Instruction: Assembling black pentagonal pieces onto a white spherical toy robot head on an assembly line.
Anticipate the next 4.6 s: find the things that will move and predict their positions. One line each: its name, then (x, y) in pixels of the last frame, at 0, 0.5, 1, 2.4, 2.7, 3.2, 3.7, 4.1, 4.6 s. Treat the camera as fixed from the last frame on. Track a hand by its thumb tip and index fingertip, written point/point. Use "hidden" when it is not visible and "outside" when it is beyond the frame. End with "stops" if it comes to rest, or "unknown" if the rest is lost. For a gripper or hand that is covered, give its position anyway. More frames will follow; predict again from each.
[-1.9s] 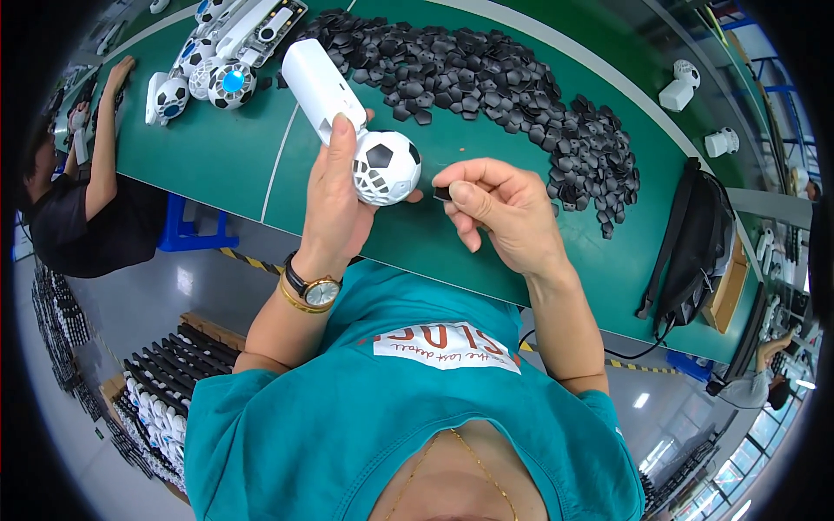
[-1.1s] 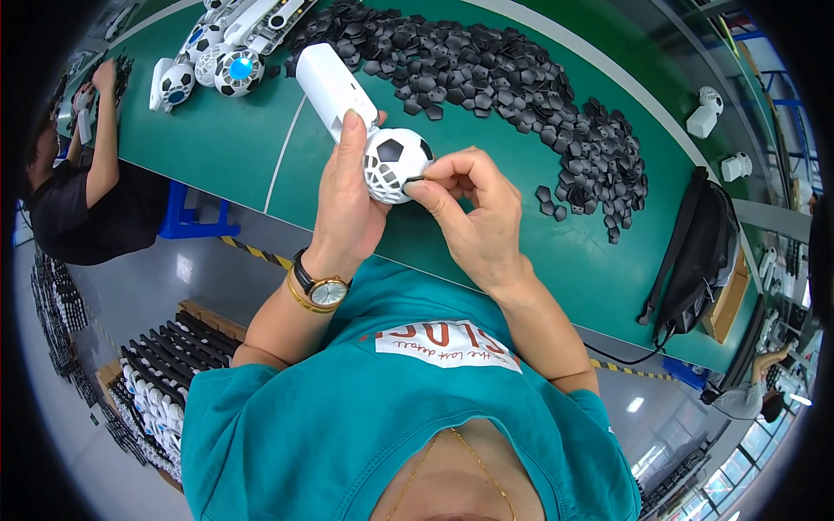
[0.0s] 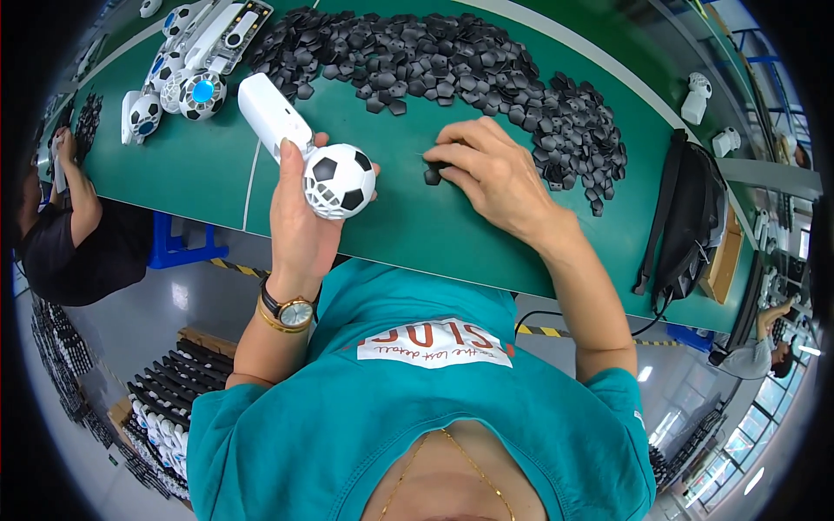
white soccer-ball toy with handle: (309, 147) (320, 127) (344, 120) (379, 169) (345, 176) (335, 157) (399, 145) (417, 137) (442, 114)
black pentagon piece: (352, 199) (366, 165) (393, 144) hidden hidden hidden hidden hidden hidden
black pentagon piece: (438, 164) (419, 171) (395, 181) hidden hidden hidden hidden hidden hidden
black pentagon piece: (431, 177) (431, 177) (431, 177) (431, 177) (431, 177) (428, 177) (417, 116) (432, 103) (472, 79)
left hand: (280, 148)/(329, 136) (292, 122)/(340, 115) (316, 110)/(380, 104) (375, 210)/(348, 65) (376, 190)/(346, 80) (366, 152)/(322, 83) (423, 139)/(357, 66) (440, 142)/(375, 62) (459, 125)/(388, 44)
right hand: (449, 162)/(440, 143) (438, 142)/(432, 133) (394, 187)/(403, 173) (416, 149)/(387, 90) (422, 162)/(412, 135) (431, 181)/(429, 167) (426, 117)/(433, 114) (433, 112)/(449, 118) (472, 85)/(485, 90)

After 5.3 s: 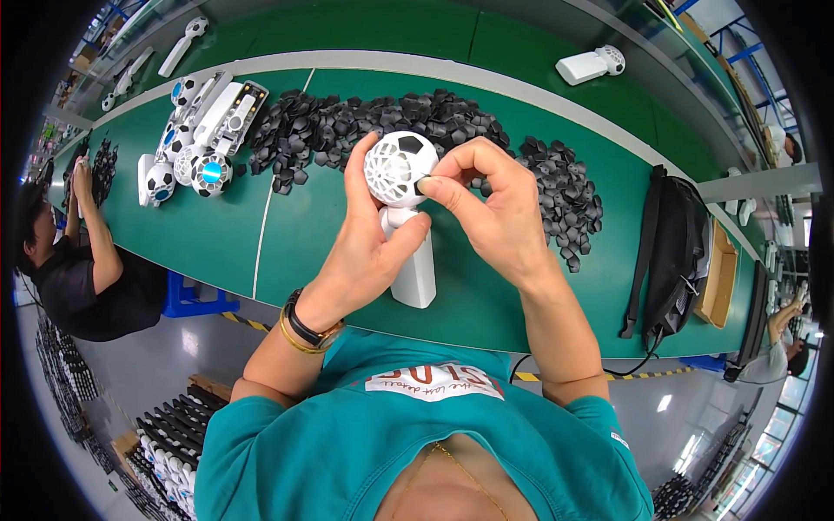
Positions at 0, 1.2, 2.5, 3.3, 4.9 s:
white soccer-ball toy with handle: (405, 212) (418, 169) (574, 103) stops
white soccer-ball toy with handle: (225, 143) (225, 143) (231, 137) (422, 225) (367, 197)
left hand: (420, 216)/(371, 137) (450, 178)/(390, 89) (231, 169)/(219, 139) (433, 290)/(423, 241) (390, 239)/(390, 207)
right hand: (429, 182)/(441, 178) (456, 131)/(465, 90) (446, 257)/(440, 237) (432, 224)/(443, 187) (459, 209)/(455, 199)

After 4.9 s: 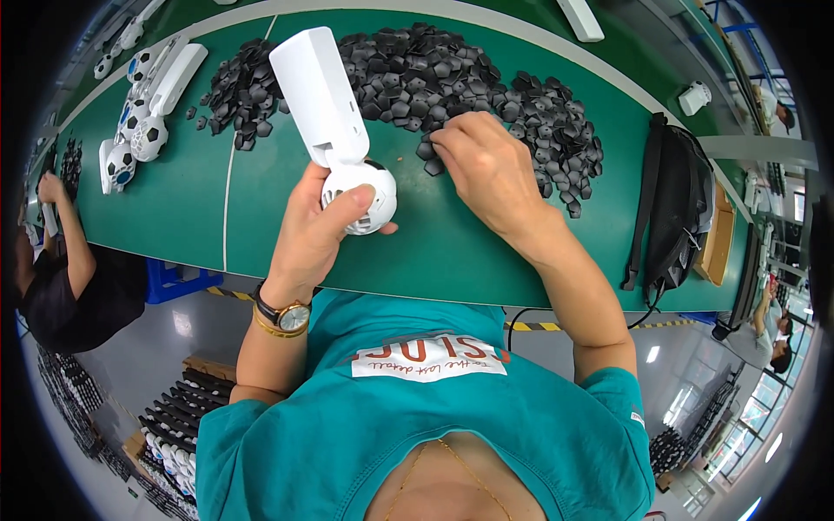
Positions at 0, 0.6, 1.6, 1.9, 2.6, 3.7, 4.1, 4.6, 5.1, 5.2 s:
white soccer-ball toy with handle: (338, 141) (345, 148) (353, 176) (331, 158) (306, 144) (321, 143) (321, 158) (315, 147) (306, 135) (309, 133)
black pentagon piece: (431, 138) (397, 205) (393, 240) hidden hidden hidden hidden hidden hidden hidden
black pentagon piece: hidden hidden hidden hidden (493, 162) (385, 196) (378, 207) (352, 196) (355, 173) (358, 166)
black pentagon piece: hidden hidden hidden hidden hidden hidden hidden (472, 130) (434, 181) (423, 195)
left hand: (366, 186)/(365, 150) (357, 173)/(372, 148) (403, 247)/(378, 189) (381, 219)/(368, 174) (349, 188)/(341, 149) (320, 143)/(362, 132) (315, 166)/(361, 153) (294, 154)/(343, 145) (291, 135)/(344, 127) (291, 129)/(347, 122)
right hand: (444, 148)/(439, 137) (410, 205)/(404, 196) (393, 245)/(399, 216) (437, 169)/(440, 160) (492, 167)/(496, 154) (388, 197)/(401, 179) (377, 203)/(399, 180) (466, 145)/(472, 127) (446, 160)/(451, 149) (431, 185)/(430, 178)

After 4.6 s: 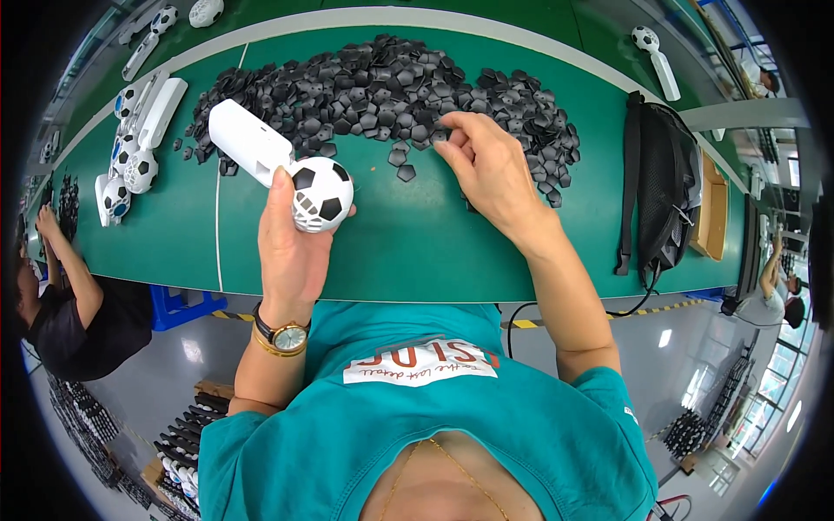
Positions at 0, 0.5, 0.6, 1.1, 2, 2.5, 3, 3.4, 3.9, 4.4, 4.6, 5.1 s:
white soccer-ball toy with handle: (283, 167) (282, 155) (285, 151) (285, 151) (286, 150) (269, 147) (279, 133) (302, 191) (316, 176) (316, 192) (317, 191) (314, 153)
black pentagon piece: (330, 208) (330, 186) (331, 179) (333, 162) (335, 148) (342, 150) (335, 144) hidden hidden hidden hidden hidden
black pentagon piece: (442, 132) (403, 185) (393, 200) (343, 209) (346, 190) (341, 191) hidden hidden hidden hidden hidden (368, 175)
left hand: (272, 174)/(317, 161) (266, 157)/(316, 144) (266, 152)/(318, 139) (256, 147)/(325, 128) (258, 150)/(329, 122) (252, 141)/(320, 117) (256, 138)/(315, 110) (304, 196)/(358, 171) (336, 240)/(327, 218) (314, 211)/(334, 172) (316, 208)/(330, 173) (348, 178)/(313, 98)
right hand: (437, 147)/(442, 129) (416, 164)/(420, 153) (398, 190)/(398, 183) (352, 215)/(348, 195) (339, 191)/(364, 179) (344, 187)/(372, 175) (353, 192)/(387, 172) (358, 160)/(368, 158) (384, 137)/(382, 142) (446, 132)/(451, 133) (470, 131)/(476, 132) (371, 186)/(378, 163)

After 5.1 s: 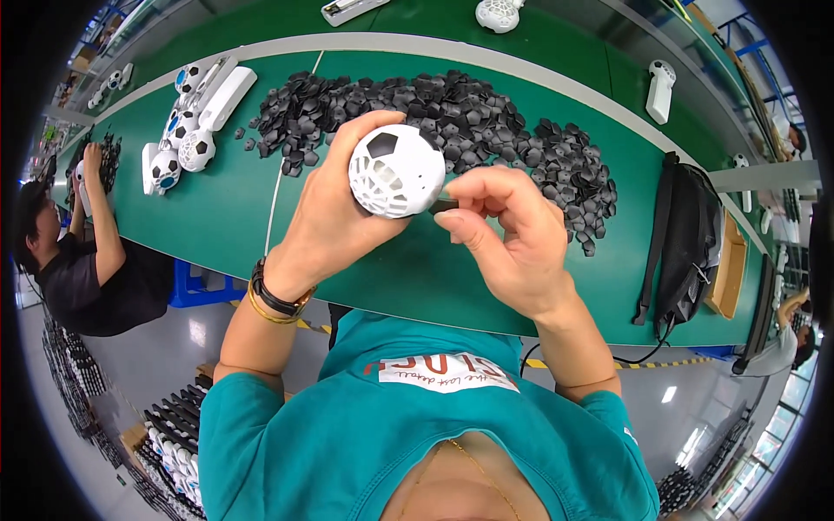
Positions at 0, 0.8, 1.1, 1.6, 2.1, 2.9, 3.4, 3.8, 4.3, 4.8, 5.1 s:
white soccer-ball toy with handle: (391, 175) (421, 200) (423, 196) (427, 189) (410, 172) (397, 158) (336, 174) (324, 172) (342, 201) (366, 216) (381, 215)
white toy with grille ball head: (500, 12) (500, 12) (500, 12) (500, 12) (500, 12) (500, 12) (626, 56) (642, 101) (654, 171) (656, 186) (656, 186)
black pentagon piece: (444, 206) (496, 277) (494, 264) (488, 239) (454, 189) (442, 158) hidden hidden hidden hidden hidden
left hand: (417, 203)/(399, 124) (429, 204)/(425, 137) unknown
right hand: (445, 216)/(456, 197) (505, 275)/(515, 290) unknown

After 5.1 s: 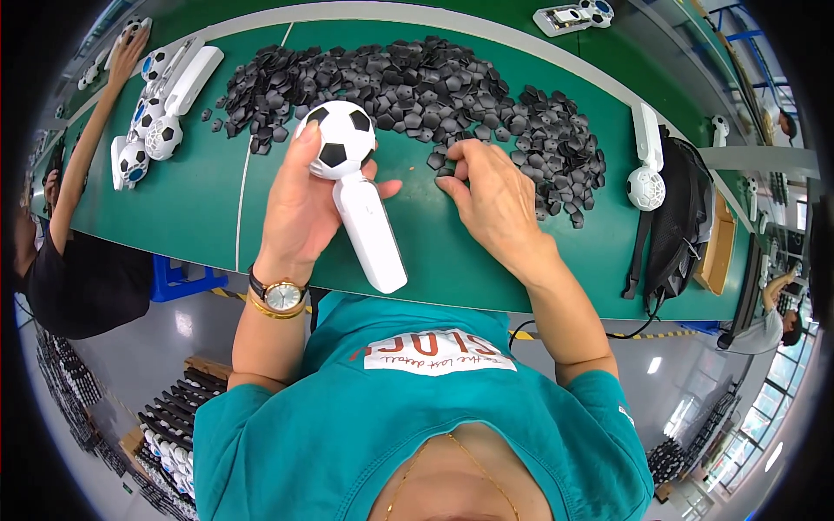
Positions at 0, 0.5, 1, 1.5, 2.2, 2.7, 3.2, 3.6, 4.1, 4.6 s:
white soccer-ball toy with handle: (356, 190) (379, 192) (388, 194) outside outside outside hidden hidden hidden hidden
white soccer-ball toy with open handle: outside outside outside outside outside outside (407, 62) (359, 149) (363, 143) (360, 137)
black pentagon piece: (444, 173) (431, 150) (428, 150) (488, 144) (531, 144) (560, 146) (540, 240) (485, 270) (391, 219) (393, 205)
left hand: (305, 124)/(354, 118) (334, 125)/(368, 110) (343, 125)/(377, 110) outside outside outside (321, 50)/(416, 56) (320, 138)/(385, 120) (352, 157)/(378, 128) (361, 167)/(354, 122)
right hand: (447, 180)/(461, 167) (423, 161)/(427, 150) (431, 146)/(429, 117) (495, 156)/(491, 140) (500, 168)/(494, 164) (568, 145)/(570, 142) (541, 237)/(557, 252) (493, 261)/(500, 276) (398, 221)/(403, 207) (389, 208)/(407, 189)

